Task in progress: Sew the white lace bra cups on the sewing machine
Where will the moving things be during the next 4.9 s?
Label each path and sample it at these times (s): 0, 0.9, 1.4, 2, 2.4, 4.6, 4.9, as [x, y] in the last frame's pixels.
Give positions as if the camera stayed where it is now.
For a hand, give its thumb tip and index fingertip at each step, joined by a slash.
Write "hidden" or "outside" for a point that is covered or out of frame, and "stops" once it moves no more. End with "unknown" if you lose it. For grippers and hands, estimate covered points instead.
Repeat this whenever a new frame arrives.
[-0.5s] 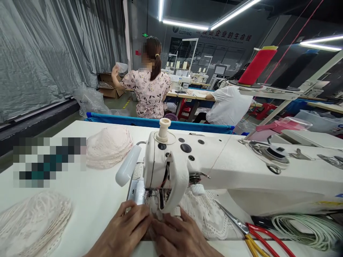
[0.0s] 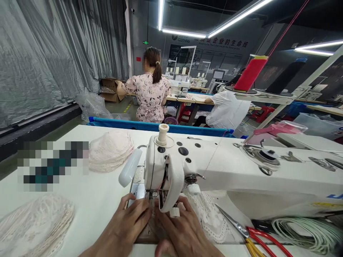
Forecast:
white lace bra cup: [152, 214] [153, 210] [152, 211] outside hidden outside hidden
left hand: [145, 218]/[158, 209] [145, 215]/[155, 205] [140, 215]/[150, 206] unknown
right hand: outside/[162, 226] [156, 256]/[155, 215] [154, 220]/[158, 208] outside unknown

